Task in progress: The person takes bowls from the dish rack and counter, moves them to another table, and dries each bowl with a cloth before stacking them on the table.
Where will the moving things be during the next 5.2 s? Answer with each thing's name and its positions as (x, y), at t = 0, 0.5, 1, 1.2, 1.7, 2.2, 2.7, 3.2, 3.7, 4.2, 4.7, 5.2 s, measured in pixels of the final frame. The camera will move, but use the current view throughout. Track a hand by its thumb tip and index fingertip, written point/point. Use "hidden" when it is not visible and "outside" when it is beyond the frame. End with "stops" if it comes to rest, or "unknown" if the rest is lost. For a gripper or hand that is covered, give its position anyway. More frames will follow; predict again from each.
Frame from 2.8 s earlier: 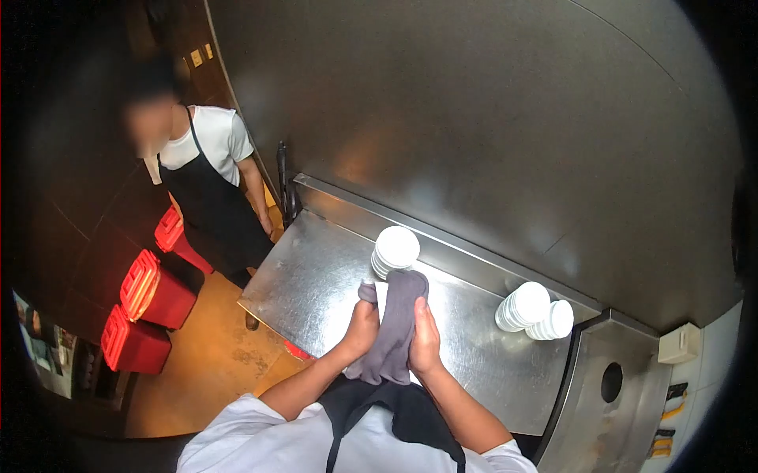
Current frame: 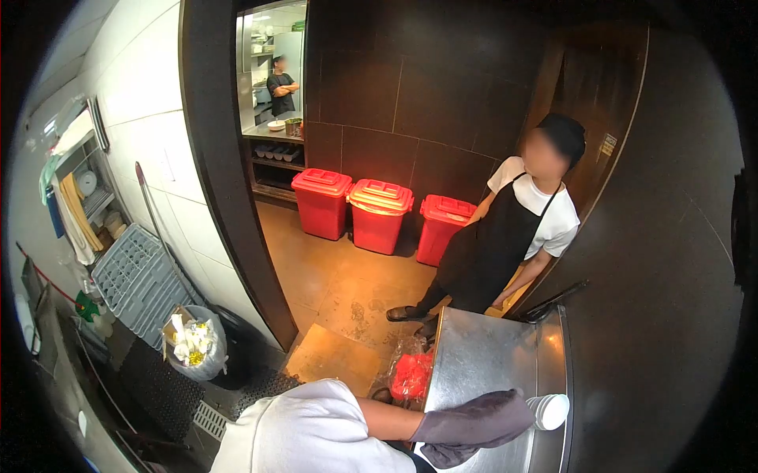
gray-purple cloth: hidden (488, 437) (489, 402) (491, 436) outside (497, 456) (498, 468) (476, 447) (491, 454) (495, 463) outside (510, 419)
small white bowl: hidden (550, 426) (529, 360) (548, 412) (523, 450) (532, 462) (520, 453) (510, 445) (536, 453) stops
small white bowl: hidden hidden outside outside outside outside outside outside outside outside outside (560, 371)

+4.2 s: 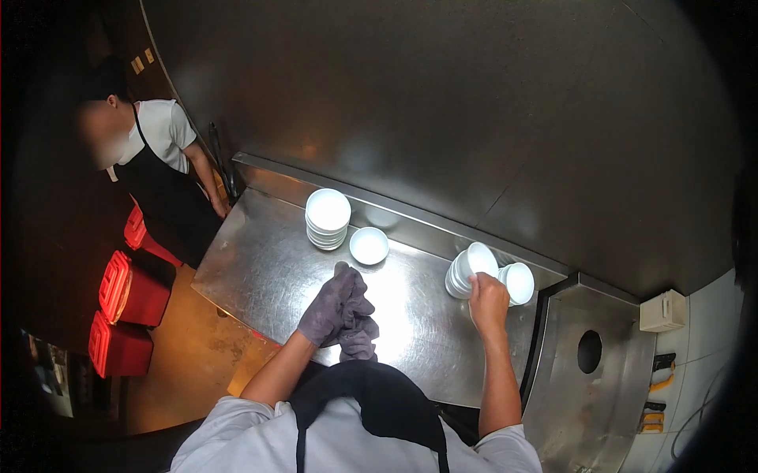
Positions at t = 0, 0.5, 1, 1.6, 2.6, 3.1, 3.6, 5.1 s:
gray-purple cloth: (343, 311) (363, 303) (284, 287) (285, 313) (336, 319) (354, 293) (367, 301) (350, 310)
small white bowl: (480, 261) (435, 264) (230, 226) (308, 275) (348, 313) (367, 245) stops
small white bowl: hidden (472, 270) (472, 270) (472, 270) (472, 270) (472, 270) (472, 270) (488, 261)
left hand: (353, 276)/(359, 289) (400, 294)/(401, 273) (216, 257)/(229, 228) (329, 309)/(302, 261) (347, 294)/(343, 284) (353, 265)/(349, 264) (366, 264)/(361, 268) (375, 310)/(386, 282)
right hand: (474, 278)/(476, 281) (435, 298)/(435, 293) (362, 353)/(364, 338) (317, 303)/(314, 290) (367, 294)/(357, 272) (376, 335)/(381, 341) (517, 468)/(440, 419) (498, 271)/(493, 273)

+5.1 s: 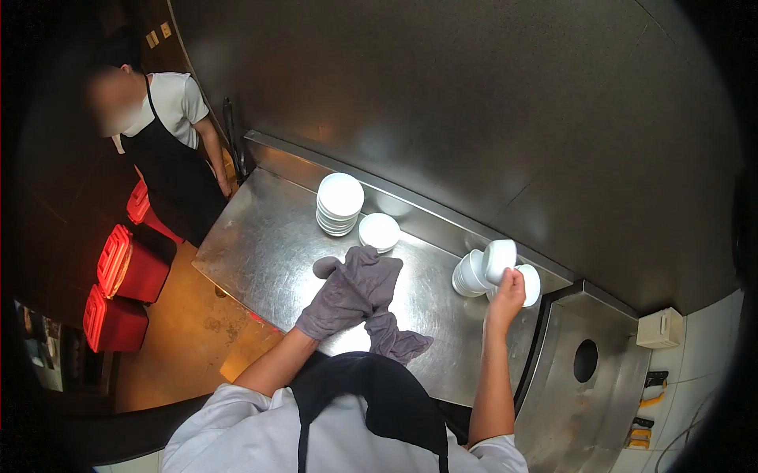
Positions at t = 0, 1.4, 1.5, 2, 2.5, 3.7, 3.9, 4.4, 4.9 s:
gray-purple cloth: (359, 299) (314, 299) (332, 312) (357, 300) (351, 304) (369, 284) (382, 291) (303, 256) (330, 287)
small white bowl: (500, 260) (341, 270) (341, 265) (372, 258) (353, 264) (380, 227) stops
small white bowl: (476, 268) (476, 268) (476, 268) (476, 268) (476, 268) (500, 263) (444, 259) (265, 179) (351, 247)
left hand: (384, 300)/(399, 272) (352, 299)/(345, 256) (351, 299)/(346, 260) (363, 301)/(370, 283) (354, 270)/(352, 263) (388, 276)/(392, 254) (394, 290)/(400, 262) (270, 224)/(260, 197) (342, 258)/(338, 228)
right hand: (509, 271)/(503, 272) (360, 268)/(338, 266) (402, 268)/(371, 267) (343, 328)/(359, 301) (389, 290)/(375, 287) (508, 268)/(505, 265) (440, 289)/(449, 275) (384, 338)/(385, 325) (370, 302)/(368, 283)

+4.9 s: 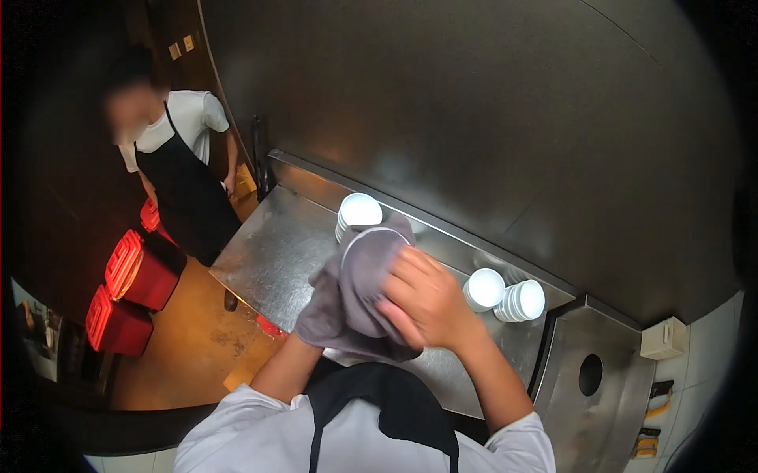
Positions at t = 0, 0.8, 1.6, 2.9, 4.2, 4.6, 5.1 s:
gray-purple cloth: (355, 296) (355, 310) (391, 311) (382, 309) (334, 274) (395, 301) (443, 367)
small white bowl: (374, 260) (391, 279) (395, 337) (397, 244) stops
small white bowl: (484, 287) (484, 287) (484, 287) (489, 284) (303, 203) (387, 262) (501, 335)
left hand: (365, 270)/(361, 243) (390, 307)/(392, 286) (394, 326)/(392, 315) (387, 290)/(386, 283) (335, 247)/(312, 214) (433, 308)/(436, 272) (492, 408)/(510, 380)
right hand: (394, 307)/(391, 291) (388, 296)/(389, 275) (428, 308)/(419, 286) (478, 300)/(481, 303) (411, 360)/(418, 344) (410, 311)/(425, 293) (466, 370)/(486, 368)

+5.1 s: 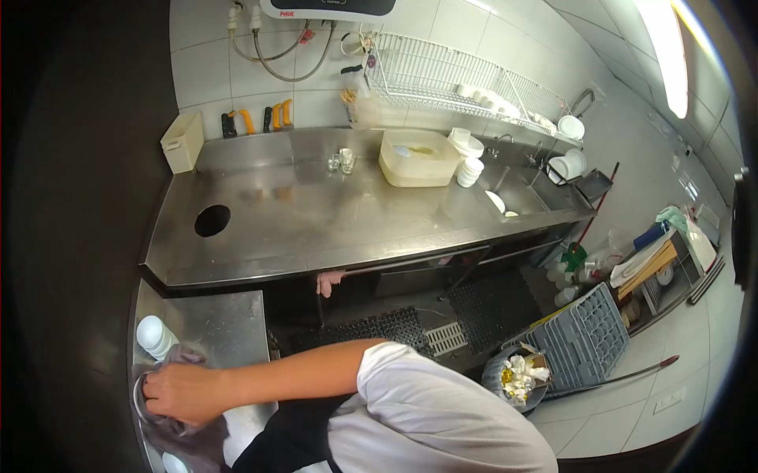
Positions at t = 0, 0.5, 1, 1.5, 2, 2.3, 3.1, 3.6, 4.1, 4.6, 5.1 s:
gray-purple cloth: (189, 432) (191, 413) (201, 468) outside (213, 454) (212, 465) outside outside outside outside (198, 471)
small white bowl: (144, 397) (161, 428) (198, 450) (172, 466) stops
small white bowl: (159, 379) (159, 379) (159, 379) (159, 379) (158, 380) (158, 380) outside outside (166, 462) stops
left hand: (208, 365)/(185, 356) (183, 431)/(162, 432) (207, 461)/(196, 460) outside (183, 472)/outside outside (159, 465)/outside outside (173, 466)/(162, 465) (182, 467)/(174, 464) outside
right hand: (176, 419)/(165, 404) (169, 389)/(156, 388) (174, 443)/(168, 445) (231, 440)/(228, 436) (171, 387)/(163, 383) (157, 376)/(159, 376) (224, 445)/(211, 437) (162, 467)/(153, 471) (135, 427)/(144, 447) (174, 466)/(169, 467) (160, 421)/(140, 409)

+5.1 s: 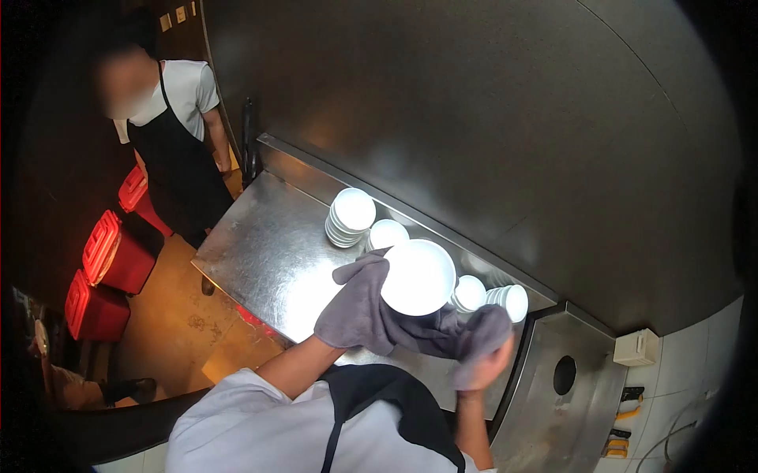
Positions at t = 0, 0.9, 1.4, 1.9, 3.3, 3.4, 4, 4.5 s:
gray-purple cloth: (397, 325) (367, 296) (382, 289) (386, 305) (325, 280) (331, 289) (382, 310) (385, 306)
small white bowl: (417, 277) (394, 245) (395, 235) stops
small white bowl: (469, 292) (469, 292) (469, 292) (471, 291) (317, 213) (348, 236) (409, 269) (420, 275)
left hand: (373, 282)/(381, 271) (383, 270)/(379, 266) (380, 253)/(377, 248) (397, 279)/(397, 270) (330, 243)/(304, 206) (350, 253)/(331, 214) (387, 307)/(390, 278) (404, 305)/(407, 278)
right hand: (473, 343)/(490, 315) (402, 335)/(395, 338) (445, 321)/(453, 311) (464, 303)/(465, 305) (422, 342)/(424, 331) (434, 335)/(437, 317) (423, 275)/(402, 262) (390, 343)/(415, 318)

